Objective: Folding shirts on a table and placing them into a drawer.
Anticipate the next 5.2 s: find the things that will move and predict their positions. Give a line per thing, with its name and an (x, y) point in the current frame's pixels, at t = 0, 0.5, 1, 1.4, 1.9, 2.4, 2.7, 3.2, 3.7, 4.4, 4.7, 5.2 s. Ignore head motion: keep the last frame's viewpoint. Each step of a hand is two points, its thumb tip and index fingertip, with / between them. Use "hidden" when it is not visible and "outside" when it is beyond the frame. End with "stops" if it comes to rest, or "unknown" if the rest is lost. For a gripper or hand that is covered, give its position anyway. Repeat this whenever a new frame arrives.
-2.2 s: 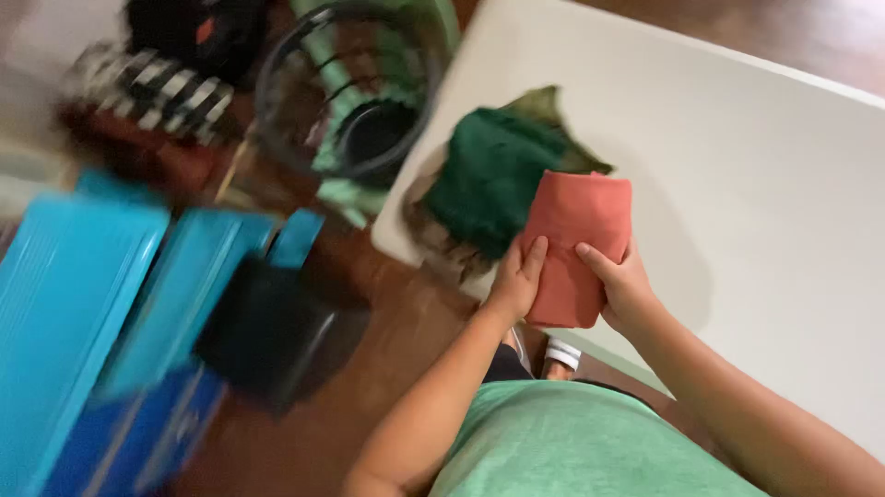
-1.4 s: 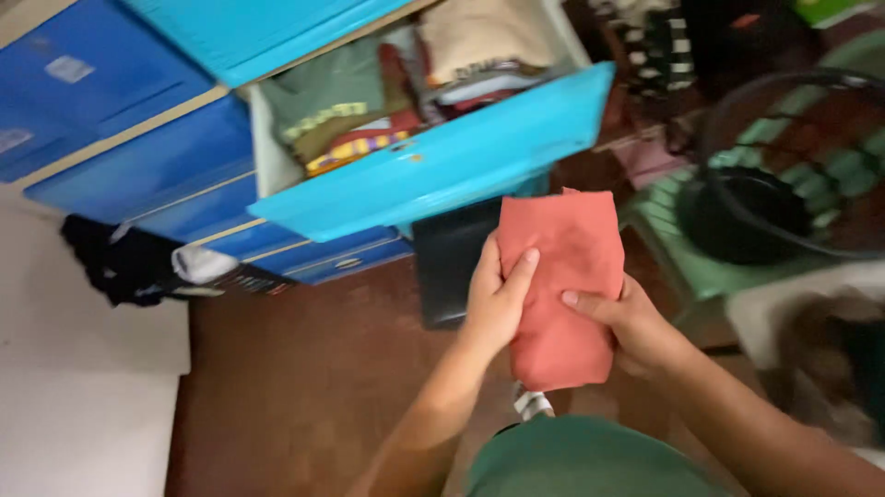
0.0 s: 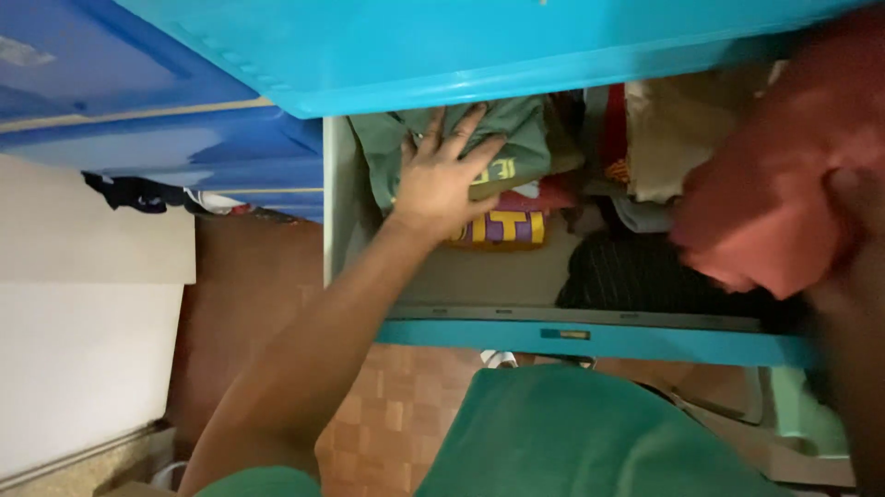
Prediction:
coral red shirt: hidden hidden (825, 171) (681, 276) stops
beige shirt with black lettering: (684, 131) (684, 131) (684, 131) (684, 131) (726, 147) (733, 101) (700, 127) (717, 120) (708, 132) (706, 162) (708, 148) (718, 146)
left hand: (497, 209)/(506, 143) (487, 211)/(544, 189) (524, 233)/(576, 198) (565, 264)/(581, 233) (667, 237)/(624, 217) (608, 182)/(579, 157) (633, 192)/(614, 193) (637, 199)/(609, 173) (598, 140)/(586, 146) (645, 98)/(620, 92) (511, 234)/(525, 143) (408, 218)/(418, 198)

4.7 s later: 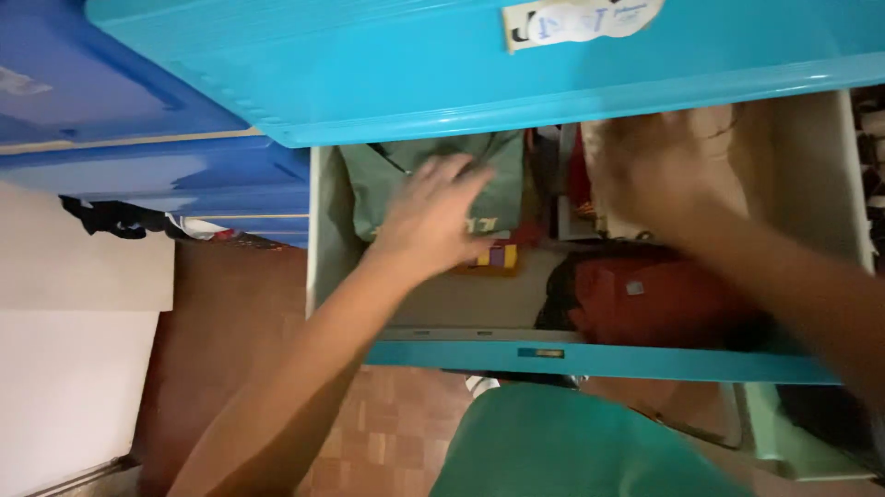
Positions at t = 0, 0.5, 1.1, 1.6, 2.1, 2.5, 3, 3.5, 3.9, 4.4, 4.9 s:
beige shirt with black lettering: (664, 173) (672, 171) (672, 171) (672, 171) (672, 171) (672, 171) (672, 171) (674, 169) (674, 143) (684, 151) (683, 173)
left hand: (486, 250)/(497, 166) (388, 235)/(397, 216) (349, 217)/(352, 210) (401, 261)/(395, 258) (397, 265)/(400, 258) (436, 240)/(494, 205) (431, 221)/(498, 177) (556, 251)/(561, 249) (602, 233)/(601, 225) (558, 174)/(548, 180) (596, 230)/(586, 167)
right hand: (601, 164)/(617, 140) (466, 211)/(450, 193) (436, 213)/(424, 162) (422, 221)/(389, 171) (406, 239)/(371, 201) (534, 157)/(528, 173) (525, 126)/(508, 132) (632, 241)/(626, 173) (646, 188)/(656, 110) (679, 201)/(644, 156) (643, 251)/(623, 159)

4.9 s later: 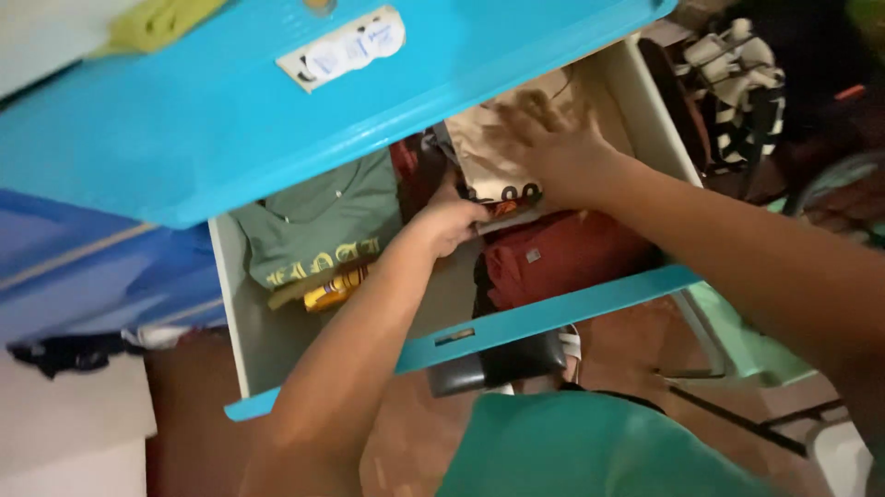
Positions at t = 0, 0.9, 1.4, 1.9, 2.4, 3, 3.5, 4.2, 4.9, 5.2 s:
beige shirt with black lettering: (519, 141) (552, 151) stops
left hand: (487, 213)/(464, 162) (762, 357)/(785, 317) outside outside outside outside outside outside outside outside
right hand: (523, 217)/(477, 145) outside outside outside unknown

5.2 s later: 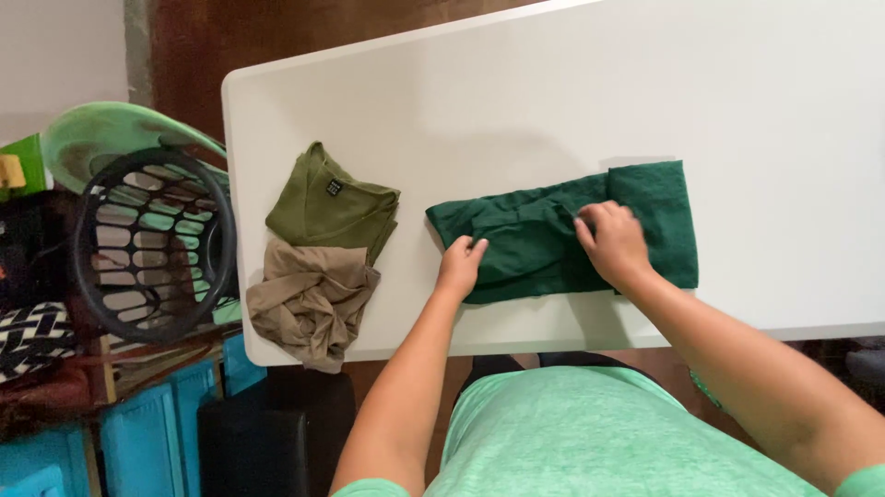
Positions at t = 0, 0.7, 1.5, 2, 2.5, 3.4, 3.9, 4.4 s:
dark green shirt: (560, 235) (564, 237) (514, 247) (501, 250) (485, 254) outside outside outside
left hand: (488, 244)/(477, 246) (492, 276)/(492, 249) (549, 272)/(519, 250) (497, 256)/(491, 248) (476, 268)/(457, 265) outside/(260, 480) outside outside
right hand: (577, 224)/(583, 215) (631, 250)/(642, 215) (580, 256)/(596, 233) (530, 270)/(543, 238) (484, 259)/(496, 248) outside outside outside

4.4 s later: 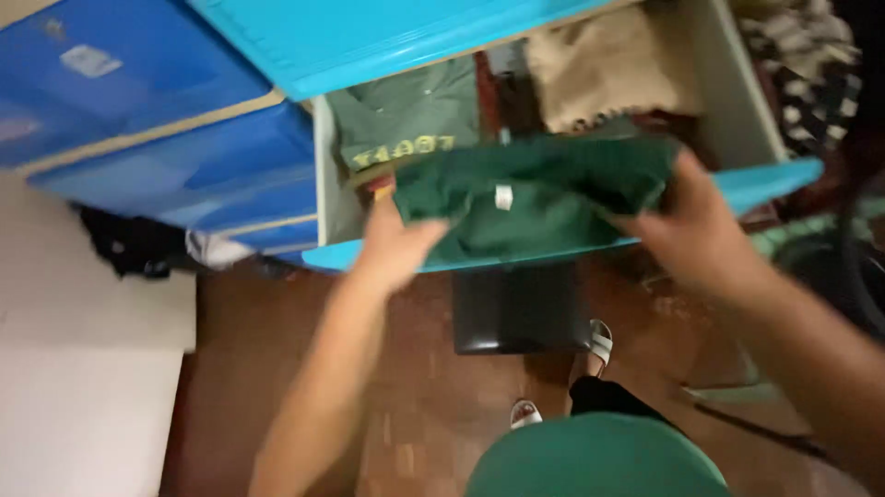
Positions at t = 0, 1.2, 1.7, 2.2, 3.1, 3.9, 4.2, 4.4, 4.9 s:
dark green shirt: (532, 196) (450, 226) (458, 232) (477, 200) hidden hidden hidden hidden hidden
left hand: (445, 222)/(437, 182) (415, 224)/(406, 208) (433, 233)/(428, 227) (485, 174)/(480, 167) outside outside outside outside outside
right hand: (612, 214)/(625, 151) (517, 221)/(506, 217) (445, 220)/(443, 228) (583, 141)/(574, 116) outside outside outside outside outside

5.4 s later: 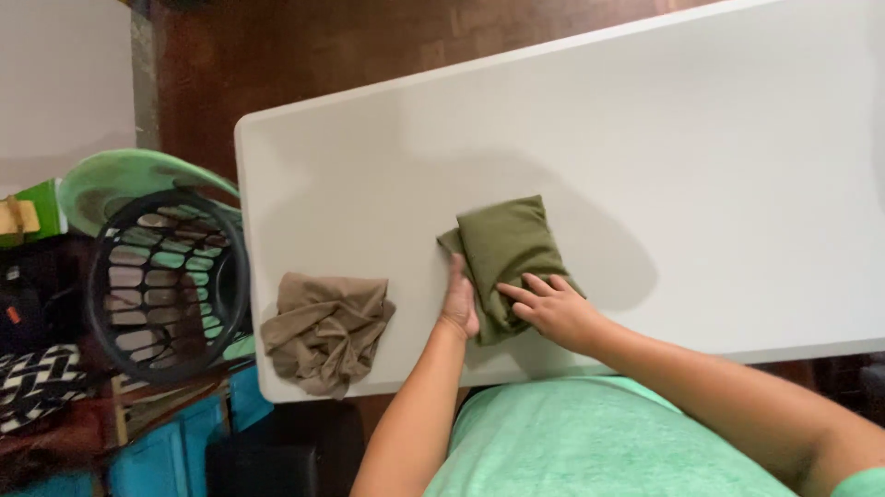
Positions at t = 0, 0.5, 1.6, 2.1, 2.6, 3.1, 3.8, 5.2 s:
olive green V-neck shirt: (512, 262) (500, 276) (561, 262) (569, 263) (566, 263) (562, 261) (518, 271) (424, 294)
left hand: (444, 255)/(496, 251) (477, 291)/(484, 281) (483, 285)/(463, 261) (456, 298)/(431, 276) (451, 297)/(424, 270) (451, 297)/(419, 268) (450, 300)/(414, 272) (436, 307)/(422, 299)
right hand: (540, 322)/(526, 309) (487, 304)/(496, 284) (670, 244)/(673, 218) (625, 276)/(661, 230) (686, 257)/(704, 226) (682, 253)/(720, 238) (607, 268)/(633, 246) (441, 306)/(442, 294)

